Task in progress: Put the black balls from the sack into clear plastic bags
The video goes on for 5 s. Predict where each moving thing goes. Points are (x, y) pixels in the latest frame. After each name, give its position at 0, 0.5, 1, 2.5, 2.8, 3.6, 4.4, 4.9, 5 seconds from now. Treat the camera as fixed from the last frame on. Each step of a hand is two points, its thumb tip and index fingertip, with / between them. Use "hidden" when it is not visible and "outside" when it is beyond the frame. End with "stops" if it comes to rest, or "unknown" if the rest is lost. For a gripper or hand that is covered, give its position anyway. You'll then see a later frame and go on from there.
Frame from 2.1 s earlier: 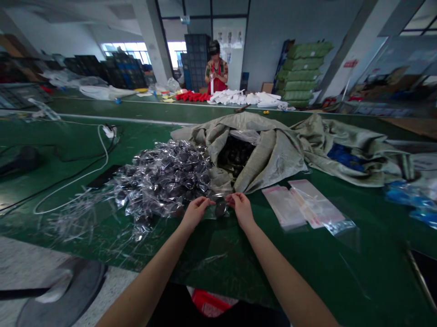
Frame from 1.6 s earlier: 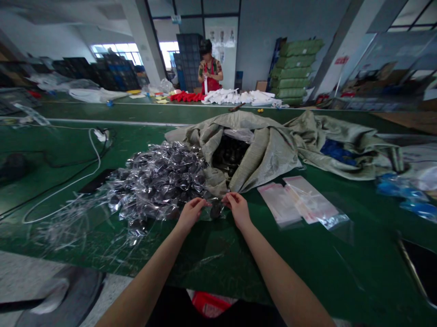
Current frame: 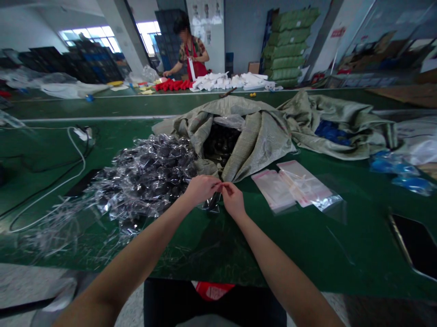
black ball in a clear plastic bag: (213, 203) (213, 202) (211, 201) (212, 199) (214, 200) (214, 201) (216, 195) stops
left hand: (219, 185)/(221, 187) (222, 185)/(222, 185) (220, 183)/(220, 183) (219, 183)/(220, 184) (218, 184)/(220, 183) (220, 184)/(220, 183) (196, 175)/(193, 176) (208, 188)/(209, 192) (208, 189)/(209, 193)

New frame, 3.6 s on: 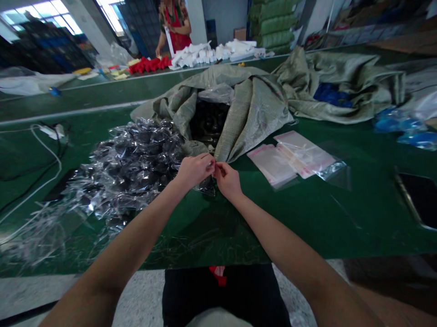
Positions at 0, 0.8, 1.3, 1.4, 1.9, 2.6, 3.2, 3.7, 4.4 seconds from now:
black ball in a clear plastic bag: (208, 184) (209, 178) stops
left hand: (212, 165)/(213, 164) (182, 158)/(180, 160) (199, 171)/(202, 176) (199, 172)/(201, 176) (198, 173)/(201, 170) (197, 175)/(203, 174) (188, 160)/(195, 176) (198, 175)/(202, 180) (204, 182)/(201, 185)
right hand: (216, 166)/(212, 168) (221, 161)/(220, 163) (220, 167)/(220, 165) (219, 170)/(218, 168) (220, 170)/(218, 167) (220, 161)/(219, 164) (219, 172)/(220, 163) stops

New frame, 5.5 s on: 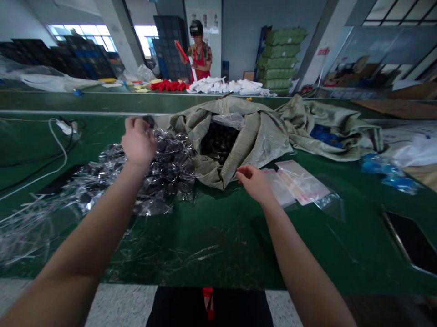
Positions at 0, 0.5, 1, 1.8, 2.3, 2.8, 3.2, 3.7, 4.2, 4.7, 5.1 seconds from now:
clear plastic bag: (279, 188) (279, 188) (275, 185) (243, 181) (221, 167) (221, 166) (223, 166) (223, 161) (225, 155) (223, 151) (210, 149)
left hand: (156, 135)/(152, 133) (195, 132)/(184, 131) unknown
right hand: (237, 174)/(236, 172) (262, 187)/(263, 187) (266, 181)/(268, 184) (245, 173)/(244, 175) (226, 154)/(225, 158) (228, 157)/(225, 158) (228, 164)/(226, 159) (232, 159)/(231, 160) (234, 163)/(233, 156) (229, 166)/(228, 158) (238, 209)/(230, 198)

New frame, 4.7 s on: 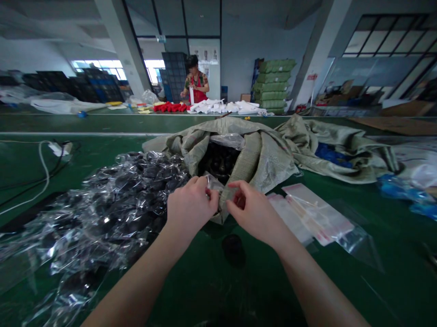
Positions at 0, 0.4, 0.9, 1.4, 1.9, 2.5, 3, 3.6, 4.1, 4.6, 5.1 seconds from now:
black ball: (233, 248) (232, 245) (224, 190) (224, 199) (222, 196) (222, 194) (223, 189) (230, 188) (218, 195) (213, 225) (220, 268)
clear plastic bag: (220, 195) (204, 183) (212, 196) (211, 198) (216, 196) (217, 194) (222, 193) (230, 195) (224, 198) (223, 210) (224, 229)
left hand: (208, 190)/(203, 194) (199, 184)/(195, 187) (212, 193)/(207, 195) (212, 188)/(209, 197) (214, 187)/(211, 196) (213, 184)/(211, 194) (216, 183)/(216, 196) (219, 183)/(220, 194) (211, 179)/(213, 188) (212, 191)/(216, 198) (215, 198)/(218, 208)
right hand: (230, 201)/(228, 190) (242, 255)/(231, 238) (221, 198)/(223, 189) (227, 205)/(226, 191) (219, 201)/(225, 192) (222, 201)/(221, 186) (227, 197)/(232, 175) (239, 176)/(238, 179) (234, 179)/(233, 181) (233, 188)/(233, 190) (227, 195)/(228, 197)

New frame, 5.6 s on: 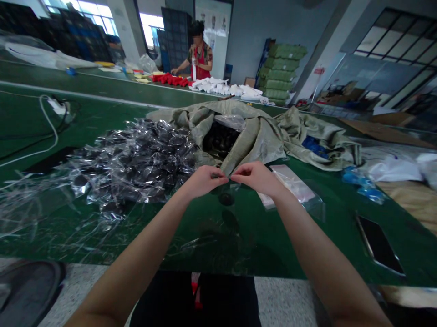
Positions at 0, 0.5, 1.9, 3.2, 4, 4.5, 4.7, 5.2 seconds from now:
left hand: (227, 179)/(226, 181) (228, 177)/(222, 186) (238, 183)/(236, 182) (230, 189)/(229, 186) (227, 193)/(224, 194) (222, 190)/(220, 192) (225, 188)/(222, 187) (224, 182)/(220, 186)
right hand: (232, 177)/(232, 179) (236, 189)/(237, 190) (241, 185)/(237, 182) (247, 180)/(246, 181) (238, 191)/(240, 189) (240, 190)/(241, 188) (239, 191)/(240, 187) (243, 191)/(237, 189)

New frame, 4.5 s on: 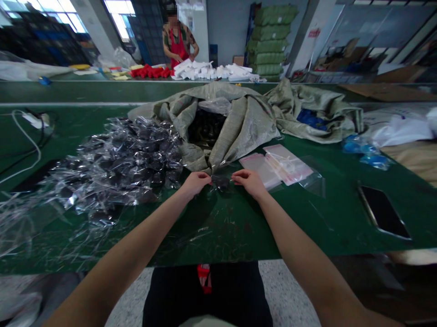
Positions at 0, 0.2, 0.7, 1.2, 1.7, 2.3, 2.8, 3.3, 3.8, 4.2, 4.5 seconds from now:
black ball: (221, 183) (223, 181) (223, 182) (224, 182) (225, 183) (224, 181) (227, 181) (228, 181) (225, 180) (225, 172) (225, 174)
clear plastic bag: (221, 180) (223, 177) (222, 180) (223, 180) (223, 183) (223, 181) (226, 181) (226, 181) (225, 180) (225, 172) (225, 174)
left hand: (213, 180)/(212, 183) (215, 178)/(213, 177) (213, 172)/(211, 177) (215, 173)/(217, 166) (212, 178)/(213, 176) (213, 158)/(210, 174) (219, 180)/(215, 183) (219, 185)/(216, 190) (219, 185)/(216, 186) (221, 176)/(216, 178) (220, 176)/(215, 179)

